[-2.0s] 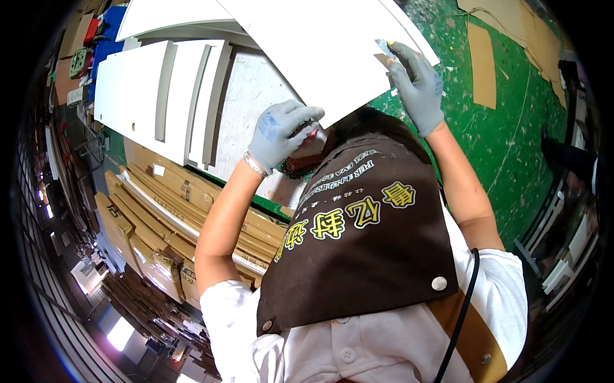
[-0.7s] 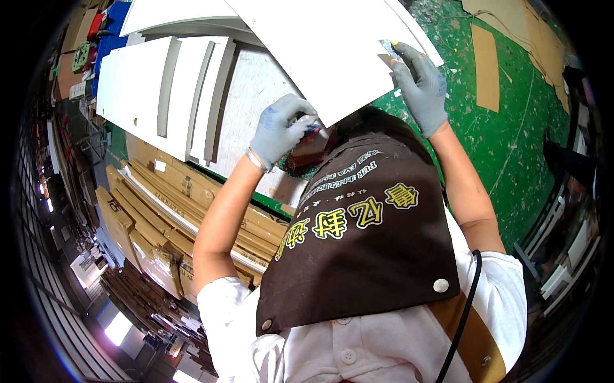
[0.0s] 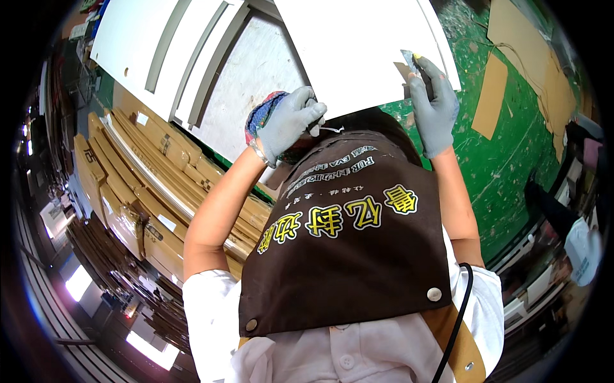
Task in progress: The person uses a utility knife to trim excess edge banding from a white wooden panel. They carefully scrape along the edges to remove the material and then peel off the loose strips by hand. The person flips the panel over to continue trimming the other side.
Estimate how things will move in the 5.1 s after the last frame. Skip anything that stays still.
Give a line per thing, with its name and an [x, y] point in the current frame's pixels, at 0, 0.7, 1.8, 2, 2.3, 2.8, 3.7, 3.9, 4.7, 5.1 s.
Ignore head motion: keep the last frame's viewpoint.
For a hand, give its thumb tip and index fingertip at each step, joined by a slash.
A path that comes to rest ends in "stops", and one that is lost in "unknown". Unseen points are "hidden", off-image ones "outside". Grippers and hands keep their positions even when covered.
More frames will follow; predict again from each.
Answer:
utility knife with yellow tip: [413, 65] [350, 102] [344, 103] [350, 99] [345, 103] [339, 102] [366, 63] [364, 64] [357, 66] [361, 70]
thin white edge banding strip: [324, 128] [334, 138] [336, 138] [337, 138] [341, 138] [341, 137] [319, 113] [321, 114] [303, 100] [308, 100]
left hand: [328, 103]/[323, 109] [324, 113]/[331, 122] [327, 112]/[332, 127] [326, 112]/[331, 129] [327, 112]/[333, 128] [327, 111]/[332, 127] [319, 110]/[317, 111] [322, 115]/[319, 118] [312, 95]/[309, 100] [317, 100]/[317, 88]
right hand: [412, 77]/[415, 61] [363, 115]/[351, 100] [360, 110]/[344, 98] [365, 106]/[352, 94] [362, 109]/[347, 99] [354, 108]/[340, 97] [374, 76]/[371, 57] [373, 78]/[370, 59] [365, 83]/[364, 63] [347, 78]/[345, 62]

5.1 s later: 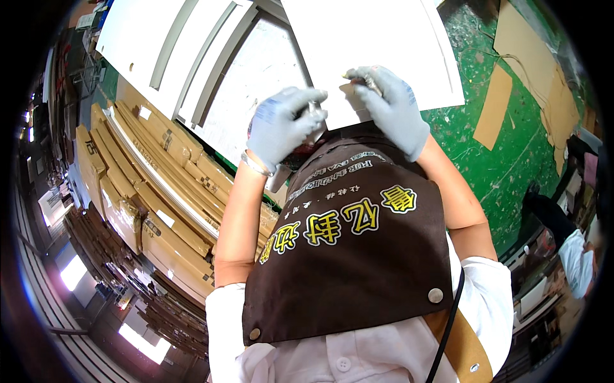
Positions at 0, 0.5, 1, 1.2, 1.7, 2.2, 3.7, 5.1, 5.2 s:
utility knife with yellow tip: [367, 81] [374, 74] [373, 63] [361, 88] [354, 78] [340, 75] [345, 86] [366, 62] [370, 62]
thin white edge banding strip: [313, 108] [308, 69] [301, 58] [304, 77] hidden hidden hidden hidden hidden
left hand: [321, 109]/[323, 97] [306, 62]/[304, 62] [295, 63]/[296, 58] [286, 86]/[295, 75] [328, 101]/[327, 94] [335, 103]/[333, 96] [341, 106]/[339, 99] [333, 88]/[327, 86] [332, 80]/[326, 80]
right hand: [353, 89]/[352, 73] [360, 79]/[354, 69] [358, 73]/[352, 65] [351, 100]/[361, 96] [355, 90]/[350, 70] [350, 85]/[342, 72] [354, 94]/[347, 82] [364, 72]/[362, 58] [368, 72]/[367, 58]

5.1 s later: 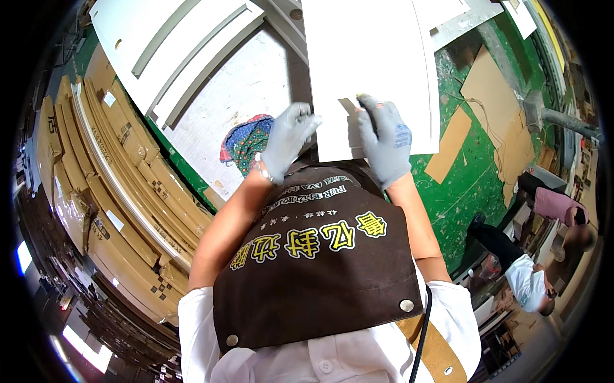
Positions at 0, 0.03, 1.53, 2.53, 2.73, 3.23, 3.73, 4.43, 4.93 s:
utility knife with yellow tip: [364, 103] [367, 104] [350, 125] [345, 134] [349, 132] [351, 134] [357, 140] [357, 136] [359, 132]
left hand: [321, 119]/[314, 115] [322, 111]/[314, 109] [314, 131]/[312, 122] [301, 130]/[300, 118] [319, 130]/[316, 120] [323, 143]/[317, 122] [308, 144]/[308, 124] [309, 133]/[310, 119] [320, 123]/[314, 113]
right hand: [360, 112]/[360, 98] [364, 114]/[365, 99] [353, 136]/[352, 123] [352, 145]/[351, 127] [354, 143]/[355, 126] [359, 148]/[356, 130] [364, 153]/[358, 135] [366, 147]/[361, 133] [367, 140]/[359, 128]

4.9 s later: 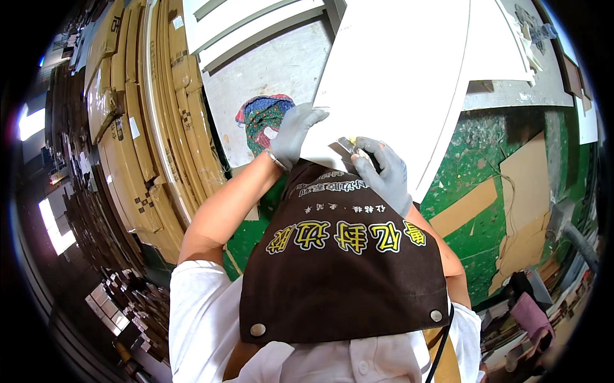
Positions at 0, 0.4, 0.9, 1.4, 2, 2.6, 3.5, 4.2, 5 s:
utility knife with yellow tip: [352, 147] [353, 147] [352, 146] [351, 147] [351, 147] [353, 145] [351, 143] [361, 131] [361, 122]
left hand: [326, 124]/[327, 113] [321, 118]/[331, 120] [307, 94]/[308, 86] [295, 109]/[296, 106] [308, 110]/[310, 107] [315, 104]/[325, 80] [324, 109]/[332, 90] [313, 105]/[322, 95] [329, 110]/[334, 100]
right hand: [356, 158]/[356, 144] [357, 158]/[358, 144] [357, 157]/[357, 144] [354, 159]/[356, 146] [353, 162]/[354, 152] [355, 157]/[357, 143] [353, 154]/[353, 140] [365, 142]/[367, 124] [365, 134]/[367, 116]

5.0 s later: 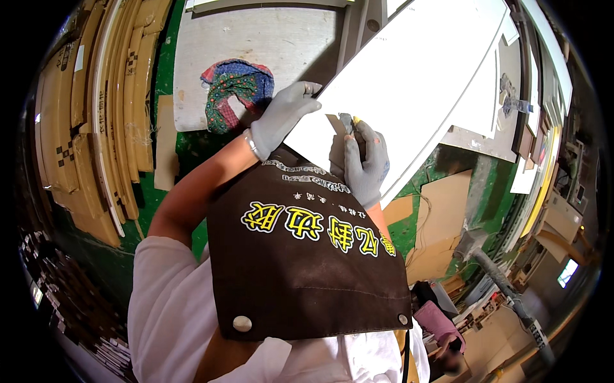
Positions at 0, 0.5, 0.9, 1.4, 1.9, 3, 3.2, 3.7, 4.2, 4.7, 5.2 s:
utility knife with yellow tip: [350, 125] [354, 127] [358, 128] [358, 118] [320, 132] [332, 121] [330, 130] stops
left hand: [319, 102]/[322, 92] [330, 106]/[323, 96] [308, 127]/[306, 106] [302, 122]/[307, 111] [302, 124]/[308, 109] [307, 130]/[311, 113] stops
right hand: [350, 138]/[357, 122] [352, 139]/[360, 123] [351, 141]/[362, 123] [343, 119]/[343, 117] [314, 143]/[322, 140] [331, 136]/[336, 113] [330, 147]/[334, 121] [327, 144]/[331, 117] [327, 152]/[332, 124] [328, 142]/[332, 118] [330, 142]/[334, 118]

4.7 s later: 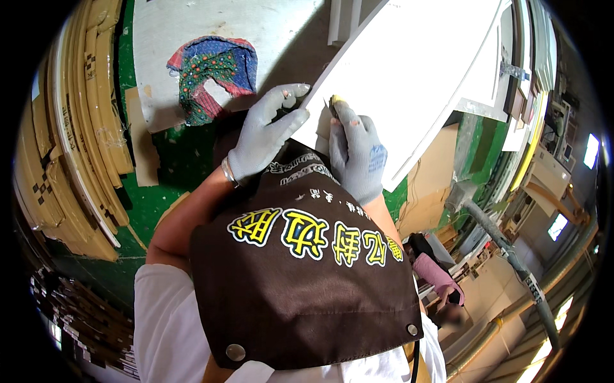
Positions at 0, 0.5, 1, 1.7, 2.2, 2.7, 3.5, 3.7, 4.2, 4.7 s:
utility knife with yellow tip: [333, 106] [334, 106] [336, 99] [332, 106] [378, 105] [364, 115] [361, 114] stops
left hand: [306, 114]/[305, 93] [307, 114]/[306, 94] [306, 116]/[306, 94] [304, 115]/[304, 93] [321, 90]/[317, 72] [315, 70]/[326, 52] [308, 61]/[303, 51] [318, 67]/[325, 51] [317, 53]/[305, 46] [324, 58]/[318, 40]
right hand: [333, 124]/[336, 97] [335, 123]/[339, 96] [337, 123]/[340, 94] [334, 125]/[336, 96] [374, 121]/[382, 101] [363, 129]/[369, 109] [360, 129]/[366, 108] [359, 128]/[366, 108] [353, 132]/[359, 123] [358, 128]/[363, 106]

